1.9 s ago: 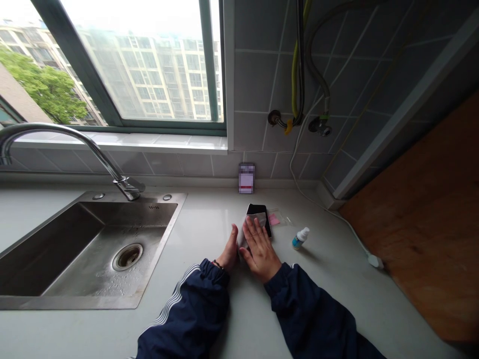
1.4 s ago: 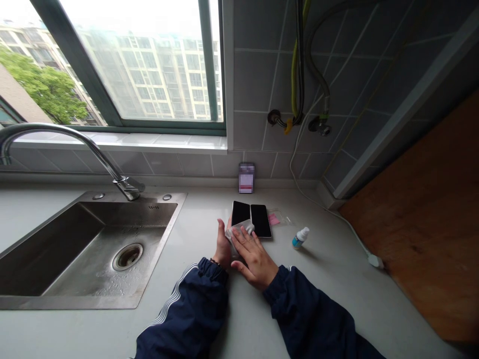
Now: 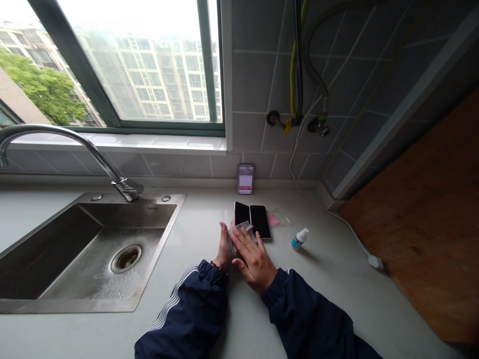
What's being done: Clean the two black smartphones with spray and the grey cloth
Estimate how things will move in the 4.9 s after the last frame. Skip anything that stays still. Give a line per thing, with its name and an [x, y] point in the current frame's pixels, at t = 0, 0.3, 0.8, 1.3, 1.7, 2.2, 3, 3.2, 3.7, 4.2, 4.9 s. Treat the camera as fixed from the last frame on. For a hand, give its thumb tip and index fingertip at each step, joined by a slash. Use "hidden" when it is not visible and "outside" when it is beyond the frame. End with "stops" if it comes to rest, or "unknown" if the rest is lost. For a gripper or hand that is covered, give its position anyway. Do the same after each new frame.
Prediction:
black smartphone: [241, 223] [250, 225] [252, 247] [255, 245] [251, 240] [249, 233] [243, 222] [239, 221] [233, 220] stops
grey cloth: [241, 234] [249, 226] [256, 223] [258, 226] [256, 225] [252, 230] [242, 232] [239, 235] [236, 241] stops
left hand: [222, 220]/[239, 215] [236, 226]/[249, 223] [251, 240]/[264, 226] [254, 242]/[265, 231] [248, 237]/[258, 222] [240, 227]/[254, 219] [231, 221]/[248, 219] [228, 220]/[245, 217] [221, 218]/[237, 216] [221, 218]/[237, 216] [213, 219]/[231, 211]
right hand: [233, 262]/[231, 235] [239, 252]/[241, 227] [255, 241]/[258, 219] [258, 237]/[265, 216] [256, 237]/[266, 216] [251, 239]/[259, 217] [242, 249]/[244, 225] [240, 252]/[240, 228] [236, 261]/[233, 235] [238, 258]/[233, 238] [234, 268]/[226, 243]

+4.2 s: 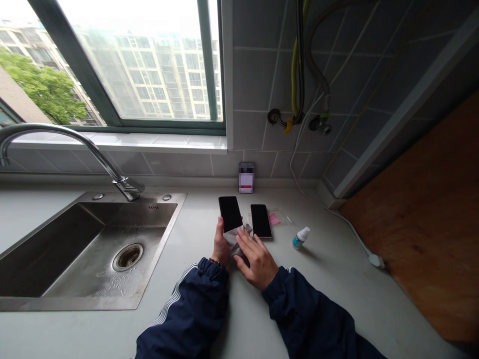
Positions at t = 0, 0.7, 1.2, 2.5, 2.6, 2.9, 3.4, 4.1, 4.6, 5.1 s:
black smartphone: [232, 219] [233, 221] [228, 220] [253, 224] [256, 225] [259, 234] [259, 231] [246, 223] [232, 218] [233, 219]
grey cloth: [237, 239] [239, 239] [238, 239] [253, 227] [255, 226] [261, 221] [268, 220] [254, 225] [243, 234] [243, 235]
left hand: [222, 217]/[238, 215] [214, 218]/[232, 210] [209, 218]/[232, 211] [242, 228]/[253, 219] [247, 231]/[256, 218] [257, 237]/[263, 223] [256, 236]/[266, 224] [238, 221]/[248, 215] [224, 217]/[238, 211] [223, 217]/[241, 213]
right hand: [239, 257]/[234, 236] [235, 267]/[227, 242] [227, 269]/[228, 238] [241, 251]/[247, 224] [245, 248]/[253, 222] [253, 243]/[260, 218] [261, 237]/[271, 214] [247, 242]/[252, 220] [237, 254]/[235, 237] [237, 254]/[237, 232]

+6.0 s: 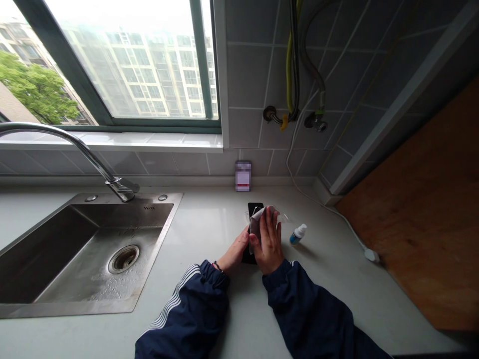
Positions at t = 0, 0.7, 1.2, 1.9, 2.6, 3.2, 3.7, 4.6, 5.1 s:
black smartphone: [253, 237] [246, 224] [246, 224] [246, 224] [234, 222] [251, 224] [235, 223] [247, 245] [236, 225]
grey cloth: [258, 221] [249, 223] [250, 225] [245, 223] [237, 234] [253, 222] [234, 238] [252, 226] [236, 238]
left hand: [249, 231]/[258, 218] [234, 226]/[250, 219] unknown
right hand: [251, 236]/[263, 213] [238, 256]/[241, 225] [240, 251]/[244, 222] [240, 253]/[238, 226] [235, 252]/[233, 230] [237, 252]/[238, 224] [228, 268]/[224, 241] [244, 241]/[252, 216] [232, 267]/[225, 250]

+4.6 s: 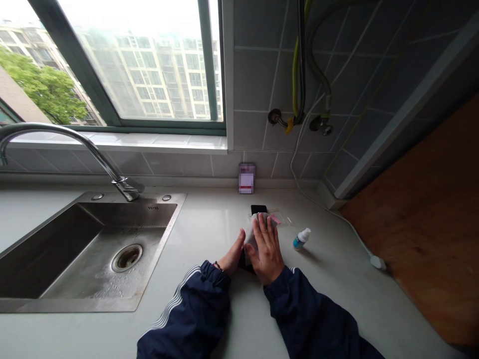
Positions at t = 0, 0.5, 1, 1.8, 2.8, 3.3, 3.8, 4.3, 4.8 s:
black smartphone: [250, 247] [239, 227] [243, 234] [240, 229] [246, 242] [242, 227] [248, 245] [237, 226] [235, 224]
grey cloth: [255, 228] [239, 240] [246, 237] [240, 243] [251, 236] [239, 242] [252, 235] [243, 234] [256, 251]
left hand: [244, 229]/[259, 225] [222, 217]/[246, 216] [229, 219]/[252, 220] [223, 216]/[246, 216] [237, 221]/[256, 223] [224, 216]/[247, 217] [242, 227]/[258, 228] [230, 218]/[246, 218] [223, 215]/[241, 212]
right hand: [247, 243]/[256, 219] [235, 269]/[228, 252] [247, 247]/[239, 234] [237, 273]/[230, 260] [246, 247]/[244, 225] [232, 273]/[227, 248] [249, 241]/[251, 220] [249, 243]/[244, 227] [257, 235]/[252, 232]

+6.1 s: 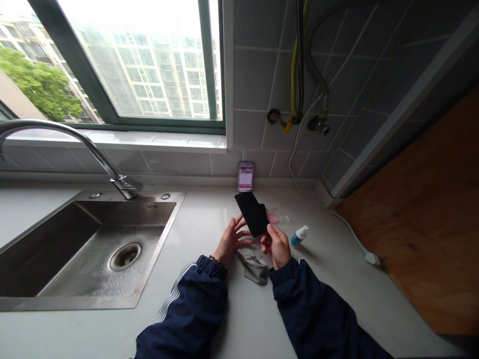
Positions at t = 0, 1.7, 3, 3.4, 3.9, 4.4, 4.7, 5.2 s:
black smartphone: [251, 213] [277, 218] stops
black smartphone: [261, 213] [261, 213] [257, 220] [256, 215] [241, 225] [242, 225] [240, 225] [238, 223]
left hand: [235, 217]/[246, 214] [236, 222]/[249, 219] [234, 218]/[244, 215] [232, 218]/[237, 213] [228, 216]/[250, 219] [229, 216]/[254, 225] [227, 216]/[250, 221] [226, 216]/[247, 218]
right hand: [267, 223]/[266, 234] [273, 236]/[270, 236] [259, 231]/[262, 236] [258, 231]/[264, 239] [249, 240]/[247, 245] [247, 241]/[249, 248] [250, 239]/[248, 247] [318, 241]/[306, 256]

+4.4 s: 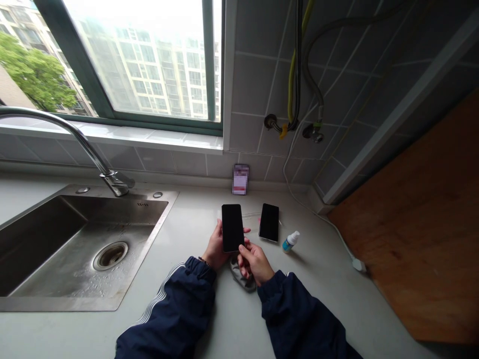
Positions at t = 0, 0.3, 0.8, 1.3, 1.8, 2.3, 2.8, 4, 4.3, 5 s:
small blue and white spray bottle: [290, 241] [290, 241] [290, 241] [290, 241] [291, 241] [286, 245] [290, 243] [250, 241] [254, 241] [261, 239]
left hand: [221, 218]/[246, 227] [220, 218]/[242, 224] [218, 217]/[239, 220] [220, 218]/[242, 221] [221, 218]/[241, 221] [221, 218]/[242, 222] [221, 219]/[242, 222] [222, 219]/[243, 222] [223, 220]/[243, 221] [228, 222]/[248, 227]
right hand: [238, 244]/[239, 250] [241, 242]/[239, 249] [307, 246]/[296, 261] unknown

